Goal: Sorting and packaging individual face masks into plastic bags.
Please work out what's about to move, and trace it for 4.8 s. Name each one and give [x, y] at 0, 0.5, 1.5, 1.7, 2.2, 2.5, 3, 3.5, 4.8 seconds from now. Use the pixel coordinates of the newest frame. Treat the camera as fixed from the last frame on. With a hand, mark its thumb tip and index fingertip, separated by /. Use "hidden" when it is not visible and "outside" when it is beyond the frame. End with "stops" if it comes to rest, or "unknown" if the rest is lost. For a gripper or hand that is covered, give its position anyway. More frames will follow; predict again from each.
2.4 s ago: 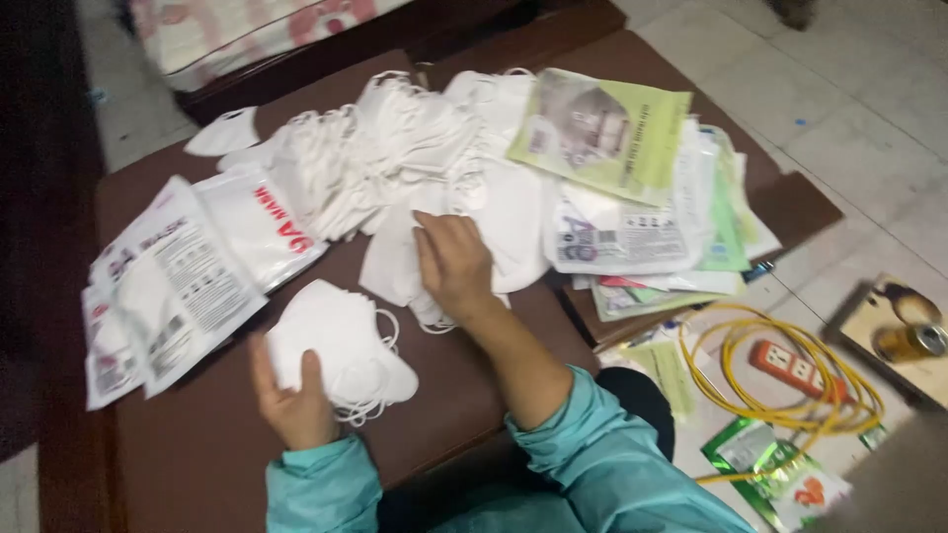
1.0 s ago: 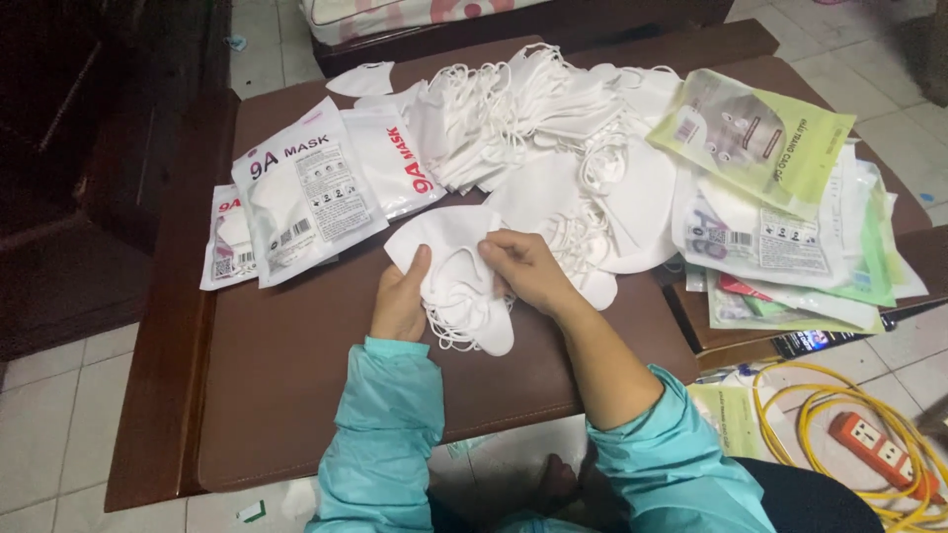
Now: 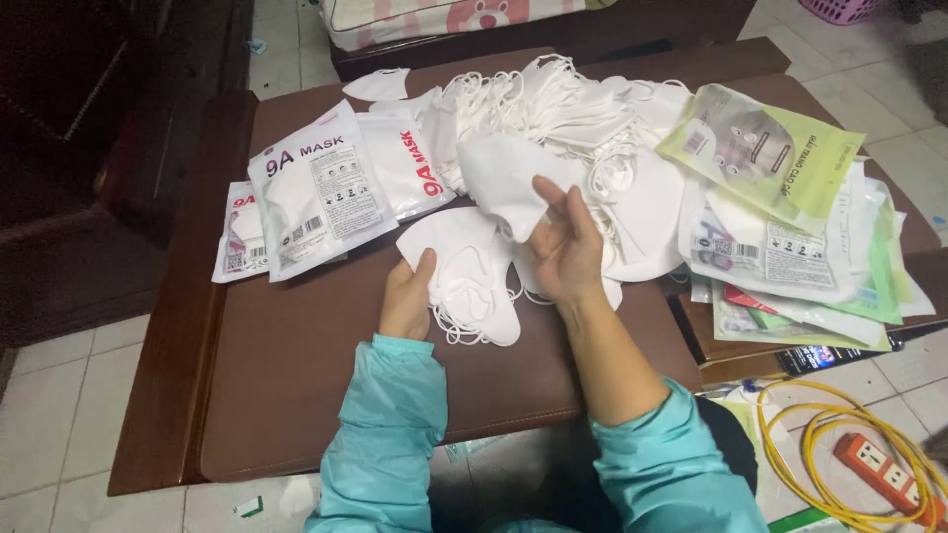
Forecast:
white face mask: [511, 179] [457, 249] hidden hidden hidden hidden hidden hidden hidden
white face mask: hidden [538, 199] [499, 206] [462, 246] hidden hidden hidden hidden hidden
white face mask: hidden hidden hidden [533, 200] [529, 207] [531, 169] [456, 243] hidden hidden
white face mask: hidden hidden hidden hidden hidden hidden hidden [548, 209] [464, 251]
left hand: [431, 245]/[433, 245] [440, 250]/[443, 248] [418, 251]/[379, 223] [416, 246]/[412, 226] [429, 254]/[429, 240] [425, 247]/[426, 236] [440, 255]/[398, 222] [428, 256]/[423, 241] [443, 254]/[428, 232]
right hand: [576, 193]/[539, 182] [494, 248]/[484, 237] [552, 211]/[555, 203] [495, 250]/[498, 245] [551, 221]/[558, 206] [569, 194]/[572, 190] [595, 225]/[600, 199] [597, 228]/[568, 223] [573, 205]/[597, 171]

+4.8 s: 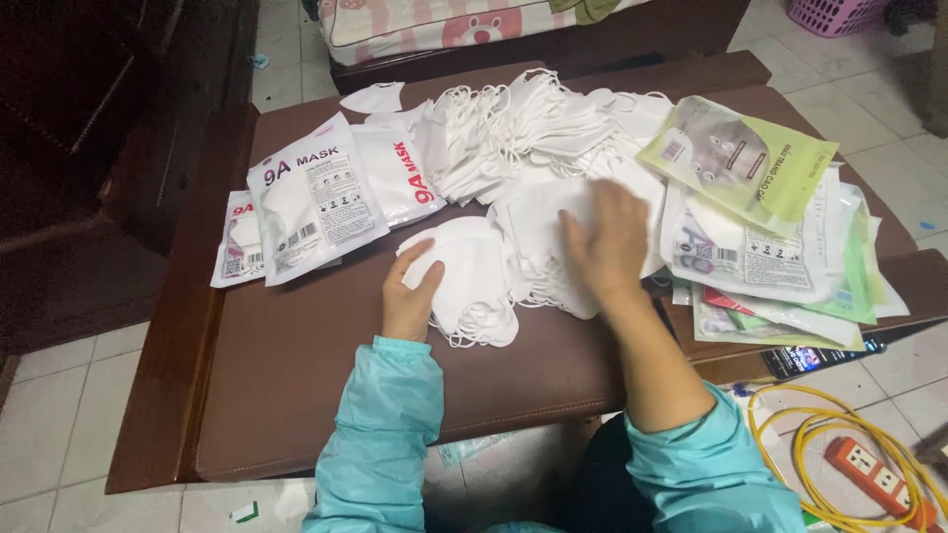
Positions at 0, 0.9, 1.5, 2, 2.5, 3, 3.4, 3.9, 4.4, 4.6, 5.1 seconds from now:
stack of white face masks: [462, 278] [467, 285] [465, 283] [462, 284] [466, 283] [464, 287] [467, 284] [468, 286] [449, 283] [385, 276] [398, 281]
white face mask: [551, 216] [476, 270] [465, 263] hidden hidden hidden hidden hidden hidden hidden hidden
white face mask: hidden [540, 210] [536, 221] [536, 209] [469, 265] hidden hidden hidden hidden hidden hidden
white face mask: hidden hidden hidden hidden [540, 217] [539, 196] [464, 262] hidden hidden hidden hidden
white face mask: hidden hidden hidden hidden hidden hidden hidden [537, 213] [448, 259] hidden hidden
left hand: [440, 262]/[425, 240] [442, 265]/[436, 250] [442, 265]/[442, 254] [436, 259]/[441, 253] [442, 264]/[433, 253] [433, 256]/[442, 251] [442, 262]/[437, 253] [437, 264]/[441, 253] [414, 255]/[413, 249] [393, 254]/[404, 248] [369, 251]/[390, 237]
right hand: [567, 214]/[590, 181] [512, 245]/[516, 230] [582, 214]/[583, 198] [594, 199]/[601, 191] [558, 227]/[594, 177] [590, 199]/[592, 193] [563, 244]/[563, 211] [585, 237]/[558, 215] [532, 258]/[494, 237] [496, 259]/[510, 223] [467, 298]/[468, 238]

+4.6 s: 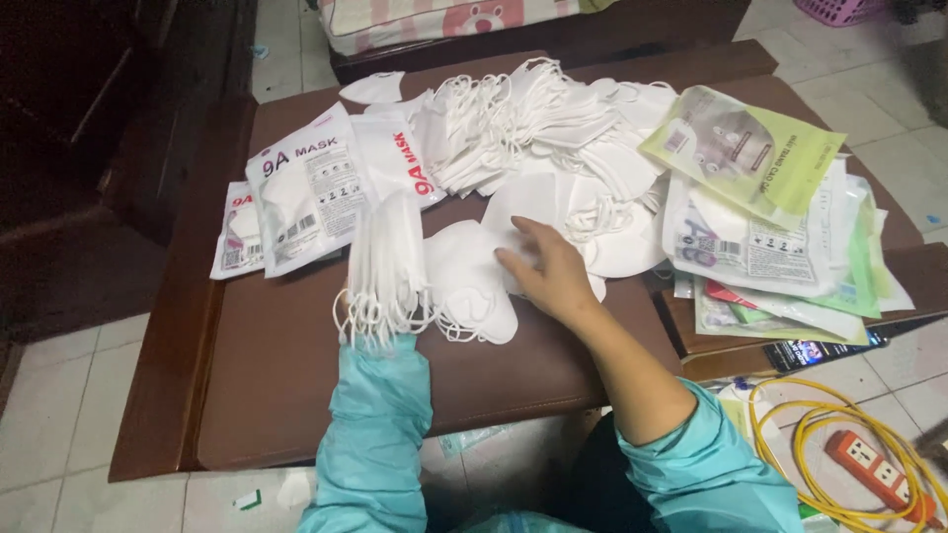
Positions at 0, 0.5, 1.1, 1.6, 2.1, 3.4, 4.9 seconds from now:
stack of white face masks: [388, 269] [402, 275] [443, 276] [454, 278] [457, 279] [458, 277] [424, 259]
small bunch of white face masks: [470, 278] [467, 276] [554, 218] [551, 215] hidden hidden hidden
white face mask: hidden hidden hidden [560, 188] [555, 185] [458, 257] hidden
left hand: [397, 248]/[408, 241] [373, 245]/[394, 230] [410, 245]/[411, 239] [427, 250]/[425, 248] [430, 251]/[428, 251] [420, 242]/[428, 247] [385, 237]/[409, 229]
right hand: [500, 253]/[514, 217] [471, 292]/[472, 231] [561, 219]/[586, 182] [582, 211]/[600, 180] [594, 195]/[607, 185] [595, 193]/[631, 154] [465, 150]/[463, 152]

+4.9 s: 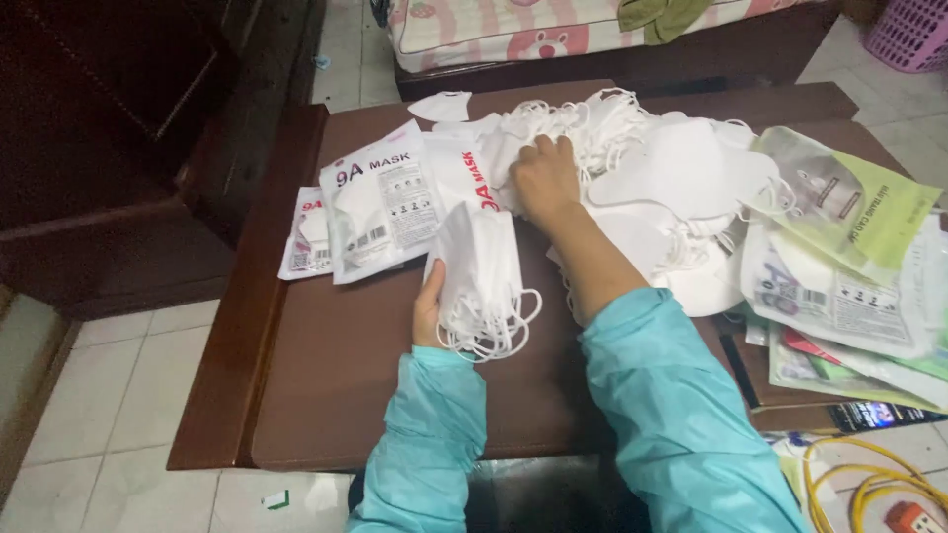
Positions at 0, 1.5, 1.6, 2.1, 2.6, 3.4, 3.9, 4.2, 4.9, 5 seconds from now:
stack of white face masks: [480, 278] [517, 310] [518, 311] [519, 312] [520, 311] [516, 314] [518, 314] [516, 331] [523, 307] [525, 310]
white face mask: [511, 163] [511, 161] [509, 160] [513, 162] [522, 166] [560, 230] hidden hidden hidden hidden
left hand: [445, 254]/[467, 247] [504, 277]/[497, 274] [505, 277]/[498, 276] [505, 278]/[500, 278] [505, 278]/[499, 275] [492, 267]/[491, 265] [512, 285]/[495, 254] [503, 284]/[515, 289] [467, 298]/[512, 268] [507, 291]/[527, 286]
right hand: [522, 172]/[520, 173] [520, 195]/[516, 190] [527, 194]/[525, 192] [524, 199]/[520, 173] [548, 210]/[538, 198] [600, 224]/[607, 218] [552, 310]/[545, 270] [552, 325]/[552, 295] [531, 332]/[547, 294] [529, 334]/[546, 286]

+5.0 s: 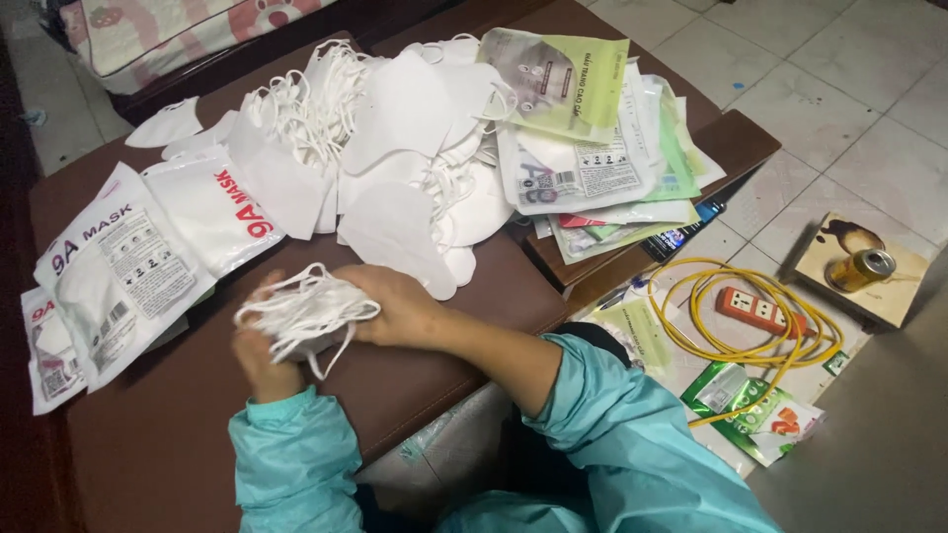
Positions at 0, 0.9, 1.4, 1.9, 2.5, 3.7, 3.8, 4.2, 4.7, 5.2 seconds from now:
stack of white face masks: [308, 315] [310, 311] [289, 305] stops
left hand: [255, 315]/[295, 292] [318, 307]/[296, 281] [271, 292]/[273, 276] [274, 295]/[278, 280] [278, 298]/[279, 280] [285, 300]/[285, 283] stops
right hand: [334, 332]/[327, 278] [333, 323]/[326, 245] [335, 306]/[326, 280] [338, 292]/[326, 279] [342, 290]/[322, 275] [340, 281]/[336, 256] [340, 283]/[330, 246] [334, 288]/[325, 275] [331, 296]/[320, 260] [333, 307]/[330, 296]

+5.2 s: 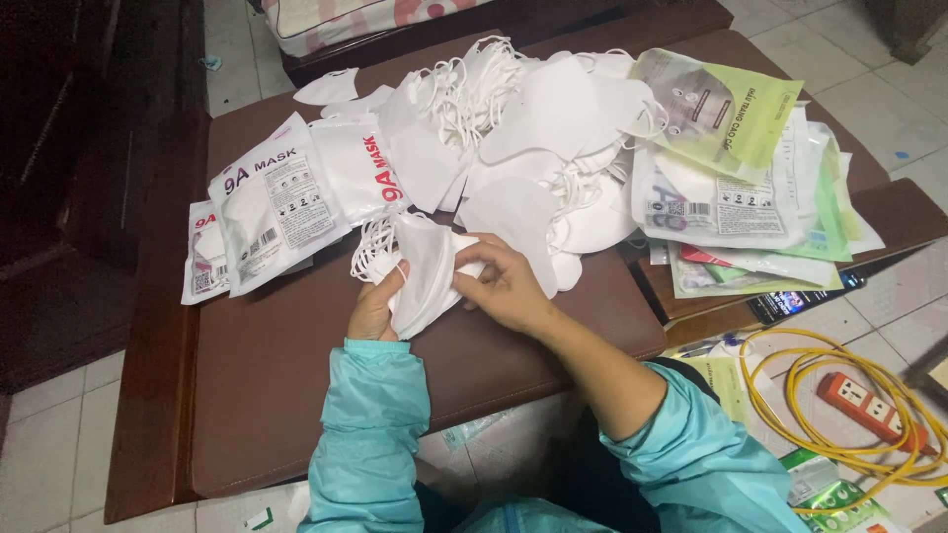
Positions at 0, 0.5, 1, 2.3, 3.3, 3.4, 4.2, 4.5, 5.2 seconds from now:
stack of white face masks: [419, 269] [419, 268] [421, 269] [422, 267] [424, 269] [424, 269] [424, 269] [429, 267] [442, 272]
left hand: [415, 262]/[414, 246] [418, 253]/[421, 244] [415, 249]/[421, 243] [418, 252]/[421, 242] [418, 251]/[420, 244] [418, 252]/[420, 244] [420, 255]/[420, 244] [416, 253]/[416, 240] [473, 304]/[437, 261]
right hand: [453, 279]/[452, 268] [451, 279]/[451, 266] [465, 270]/[458, 255] [460, 268]/[458, 253] [447, 269]/[447, 260] [450, 270]/[447, 258] [457, 259]/[454, 249] [460, 262]/[470, 222] [492, 296]/[483, 264]

